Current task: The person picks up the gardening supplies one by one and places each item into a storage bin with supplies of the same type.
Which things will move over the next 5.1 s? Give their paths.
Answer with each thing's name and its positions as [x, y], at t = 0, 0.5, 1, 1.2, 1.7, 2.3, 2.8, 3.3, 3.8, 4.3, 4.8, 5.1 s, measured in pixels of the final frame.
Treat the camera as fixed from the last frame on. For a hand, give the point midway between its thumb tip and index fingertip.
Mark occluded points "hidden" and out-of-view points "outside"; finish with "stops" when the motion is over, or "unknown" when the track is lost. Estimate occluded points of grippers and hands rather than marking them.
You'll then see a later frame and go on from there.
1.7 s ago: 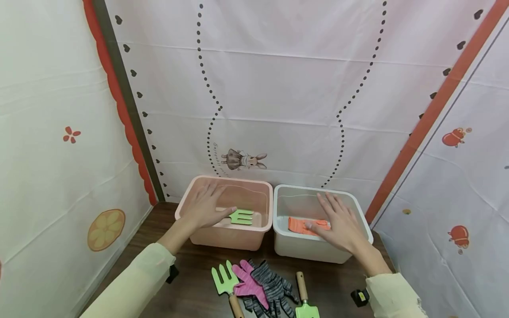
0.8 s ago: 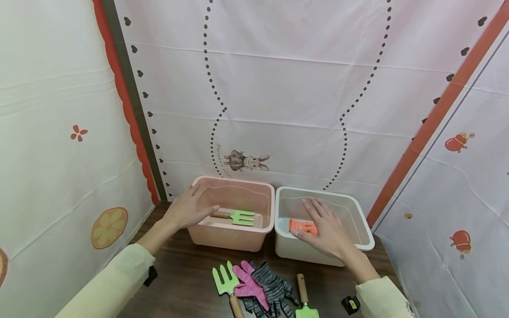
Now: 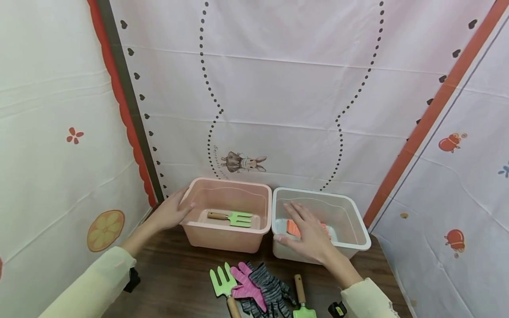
left hand: [188, 195] [177, 198] [175, 204] [176, 205] [177, 205] stops
right hand: [278, 220] [267, 227] [256, 234] [251, 240] [244, 253] [233, 272] [225, 284] [225, 288] [226, 300] [225, 305] stops

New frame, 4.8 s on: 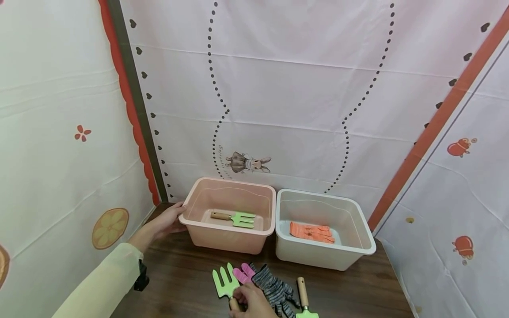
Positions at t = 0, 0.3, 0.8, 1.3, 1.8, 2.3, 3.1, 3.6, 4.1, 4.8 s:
green hand fork with wooden handle: [230, 294] [229, 294] [225, 297] [225, 297] [225, 298] [225, 300] [226, 293] [231, 282] [235, 265] [238, 249]
right hand: [228, 309] [229, 308] [230, 309] [229, 310] [230, 310] [231, 309] [234, 301] [238, 286] [241, 270] [245, 253]

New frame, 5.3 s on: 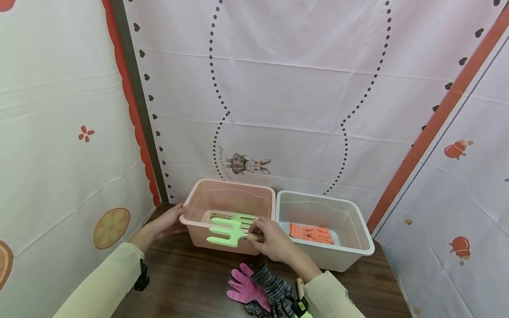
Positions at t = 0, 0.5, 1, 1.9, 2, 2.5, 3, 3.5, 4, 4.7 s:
green hand fork with wooden handle: [240, 234] [241, 223] [242, 217] [241, 214] [241, 213] [240, 215] [239, 218] [240, 219] [239, 220] hidden
right hand: [246, 239] [246, 228] [248, 222] [246, 219] [245, 218] [243, 220] stops

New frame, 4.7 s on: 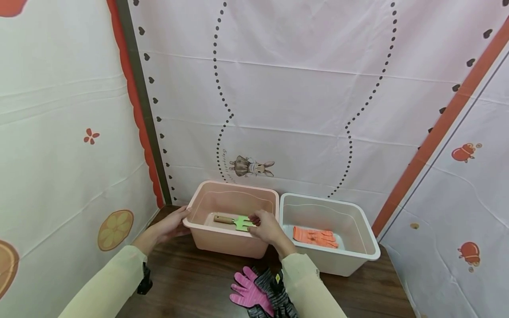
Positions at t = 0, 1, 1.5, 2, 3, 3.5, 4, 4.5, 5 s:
right hand: [244, 224] [245, 224] [245, 222] [246, 222] [261, 240] [270, 253] [280, 267] [289, 278] [297, 282]

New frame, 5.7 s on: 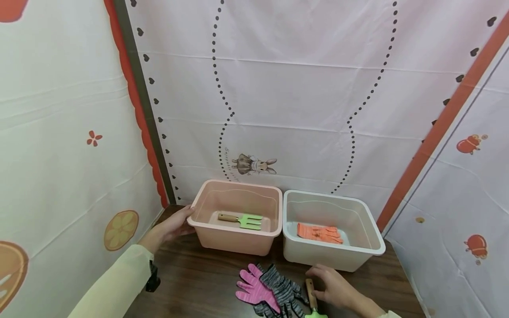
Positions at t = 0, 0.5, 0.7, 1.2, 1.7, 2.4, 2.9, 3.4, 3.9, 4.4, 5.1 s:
green hand fork with wooden handle: [314, 309] [314, 309] [314, 309] [310, 310] [305, 310] [303, 310] [308, 299] [313, 289] [307, 281] [298, 274] [290, 263]
right hand: [305, 288] [304, 295] [306, 296] [310, 301] [310, 308] [311, 308] [316, 297] [322, 288] [317, 281] [307, 275] [300, 268]

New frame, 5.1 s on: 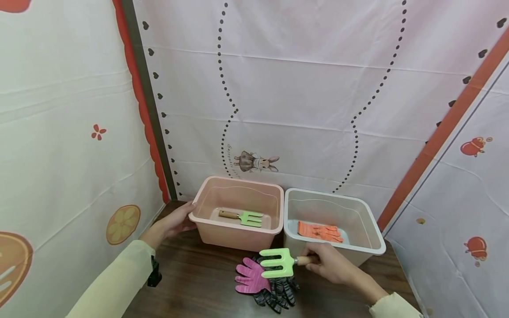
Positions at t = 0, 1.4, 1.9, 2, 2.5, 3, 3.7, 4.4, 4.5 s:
green hand fork with wooden handle: [292, 261] [282, 251] [278, 248] [277, 244] [272, 237] [265, 229] [258, 221] [256, 214] [255, 213]
right hand: [301, 266] [283, 255] [278, 250] [277, 248] [272, 240] [264, 233] [258, 225] [256, 216] [255, 215]

